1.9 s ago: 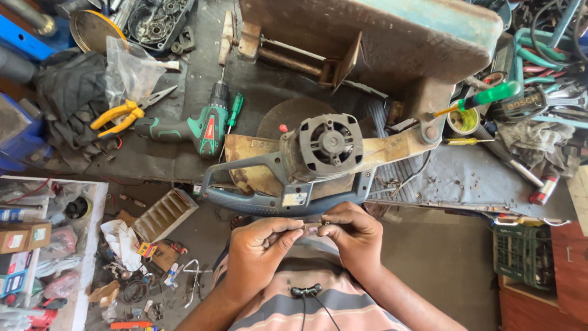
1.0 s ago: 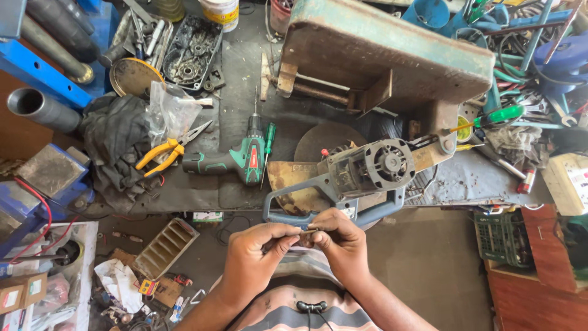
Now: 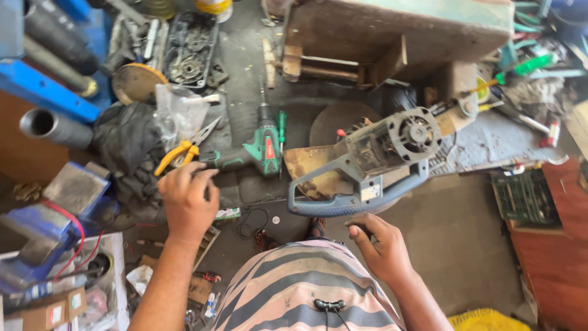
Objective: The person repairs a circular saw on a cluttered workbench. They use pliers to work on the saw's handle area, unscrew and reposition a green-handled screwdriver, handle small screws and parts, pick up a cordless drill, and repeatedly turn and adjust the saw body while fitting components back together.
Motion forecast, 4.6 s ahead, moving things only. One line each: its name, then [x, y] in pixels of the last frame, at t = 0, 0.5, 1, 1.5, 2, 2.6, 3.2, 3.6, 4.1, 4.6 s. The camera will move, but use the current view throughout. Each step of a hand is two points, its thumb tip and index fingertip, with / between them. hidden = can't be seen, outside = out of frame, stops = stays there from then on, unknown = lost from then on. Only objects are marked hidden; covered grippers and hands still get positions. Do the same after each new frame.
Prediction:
green and black cordless drill: [255, 150] [261, 147] [229, 93] [246, 97] [239, 103] stops
small green-handled screwdriver: [282, 131] [282, 131] [282, 131] [282, 131] [281, 103] [361, 150] [371, 141] [378, 146] [374, 158] [387, 145]
left hand: [211, 183]/[213, 168] [244, 168]/[259, 124] [229, 129]/[216, 95] [240, 116]/[244, 88] [276, 122]/[267, 96] [354, 160]/[357, 130] [362, 159]/[371, 130] [356, 164]/[361, 143] [349, 170]/[355, 135] [370, 157]/[408, 118]
right hand: [351, 229]/[352, 225] [371, 231]/[376, 226] [382, 224]/[384, 214] [390, 214]/[393, 199] [412, 199]/[417, 188] [428, 180]/[433, 169] [442, 153]/[446, 126] [391, 147]/[383, 122] [375, 153]/[376, 140] [391, 153]/[398, 137]

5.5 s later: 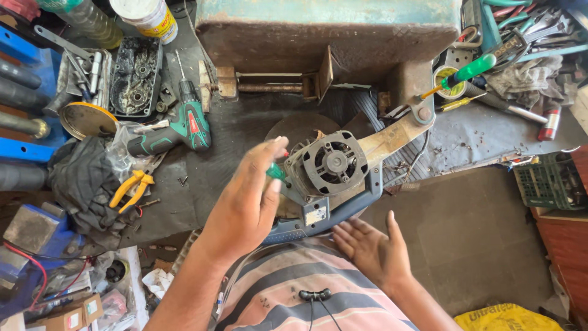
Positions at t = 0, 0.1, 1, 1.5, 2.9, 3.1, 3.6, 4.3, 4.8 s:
small green-handled screwdriver: [276, 172] [278, 172] [281, 177] [281, 175] [284, 173] [293, 177] [283, 180] [281, 178] [292, 185]
left hand: [277, 186]/[276, 149] [281, 184]/[282, 145] [282, 188]/[284, 149] [277, 186]/[285, 147] [288, 186]/[285, 150] [299, 184]/[296, 151] [296, 185]/[297, 155] [300, 186]/[302, 155] [308, 189]/[308, 157]
right hand: [390, 212]/[348, 215] [383, 207]/[331, 209] [328, 193]/[284, 191] [334, 188]/[290, 190] [320, 191]/[290, 193] [319, 191]/[291, 197] [319, 190]/[296, 200] [323, 192]/[293, 198] [323, 191]/[297, 199]

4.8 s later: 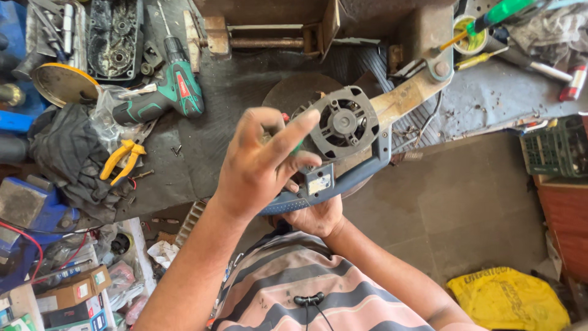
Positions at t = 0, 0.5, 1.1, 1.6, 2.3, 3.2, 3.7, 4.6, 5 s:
small green-handled screwdriver: [292, 147] [280, 135] [278, 146] [284, 135] [281, 136] [293, 139] [284, 137] [277, 136] [284, 139]
left hand: [310, 154]/[310, 115] [295, 143]/[289, 103] [303, 145]/[294, 107] [302, 150]/[292, 101] [294, 143]/[285, 97] [322, 158]/[309, 107] [297, 144]/[283, 101] [294, 142]/[282, 95] [303, 147]/[300, 104]
right hand: [326, 157]/[298, 166] [328, 155]/[288, 163] [340, 157]/[277, 161] [331, 152]/[281, 163] [333, 153]/[288, 163] [316, 157]/[282, 156] [324, 155]/[281, 160] [331, 153]/[285, 163] [332, 154]/[281, 161]

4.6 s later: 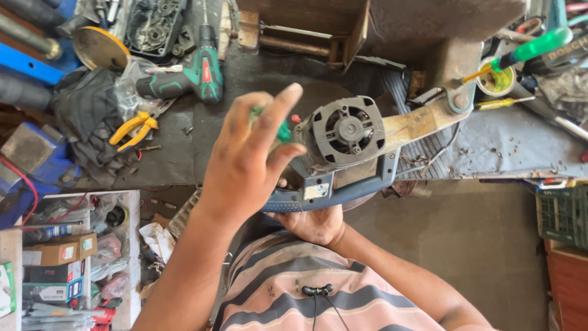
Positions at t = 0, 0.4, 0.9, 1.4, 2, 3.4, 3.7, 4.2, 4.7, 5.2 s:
small green-handled screwdriver: [281, 131] [287, 135] [287, 134] [287, 134] [294, 138] [291, 129] [287, 131] [299, 136] [298, 154] [294, 150]
left hand: [297, 141]/[293, 91] [305, 148]/[309, 103] [300, 143]/[297, 100] [307, 140]/[303, 93] [296, 145]/[308, 111] [292, 140]/[303, 102] [288, 142]/[300, 108] [288, 142]/[298, 109] [296, 158]/[297, 144] [295, 153]/[300, 143]
right hand: [335, 166]/[288, 165] [336, 167]/[284, 163] [336, 166]/[290, 165] [338, 166]/[288, 165] [336, 165]/[283, 163] [266, 221]/[299, 208] [281, 230]/[294, 223] [282, 146]/[290, 129] [288, 151]/[292, 141] [284, 154]/[288, 136]

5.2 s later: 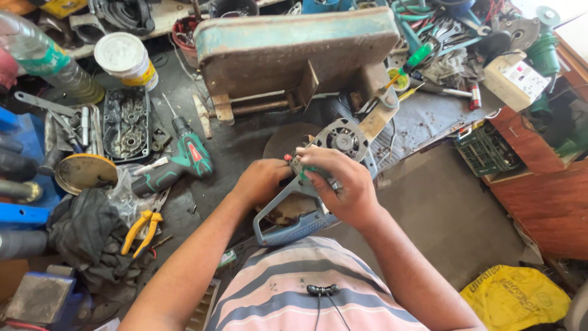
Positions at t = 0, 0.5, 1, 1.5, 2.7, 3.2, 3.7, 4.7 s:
small green-handled screwdriver: [313, 171] [320, 167] [322, 171] [322, 173] [328, 177] [321, 165] [308, 163] [308, 161]
right hand: [306, 178]/[307, 162] [301, 177]/[307, 165] [302, 178]/[305, 165] [302, 178]/[304, 165] [299, 180]/[304, 166] [301, 173]/[304, 158] [309, 166]/[309, 149] [309, 160]/[309, 145]

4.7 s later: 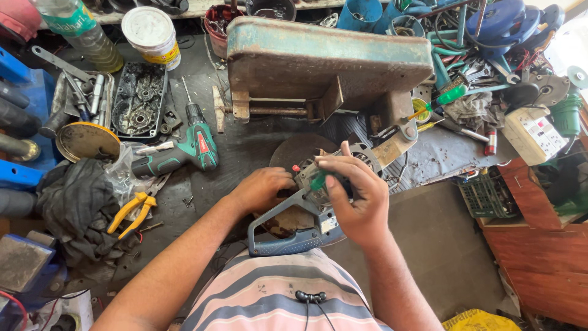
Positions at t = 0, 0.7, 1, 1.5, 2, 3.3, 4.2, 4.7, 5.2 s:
small green-handled screwdriver: [319, 182] [320, 181] [320, 182] [319, 181] [332, 177] [341, 244] [249, 265] [272, 275] [271, 289]
long dark metal bolt: hidden hidden hidden hidden [282, 182] [286, 191] [220, 265] [183, 223] [186, 218]
left hand: [287, 201]/[290, 191] [288, 201]/[290, 190] [288, 201]/[290, 190] [286, 201]/[290, 191] [280, 180]/[277, 177] [291, 192]/[288, 191] [224, 272]/[223, 268] [194, 219]/[184, 218] [267, 307]/[269, 269]
right hand: [320, 181]/[324, 167] [321, 179]/[323, 163] [322, 177]/[327, 163] [319, 180]/[327, 165] [338, 182]/[347, 162] [304, 202]/[309, 196] [232, 262]/[235, 249] [248, 275]/[252, 257] [283, 311]/[282, 272]

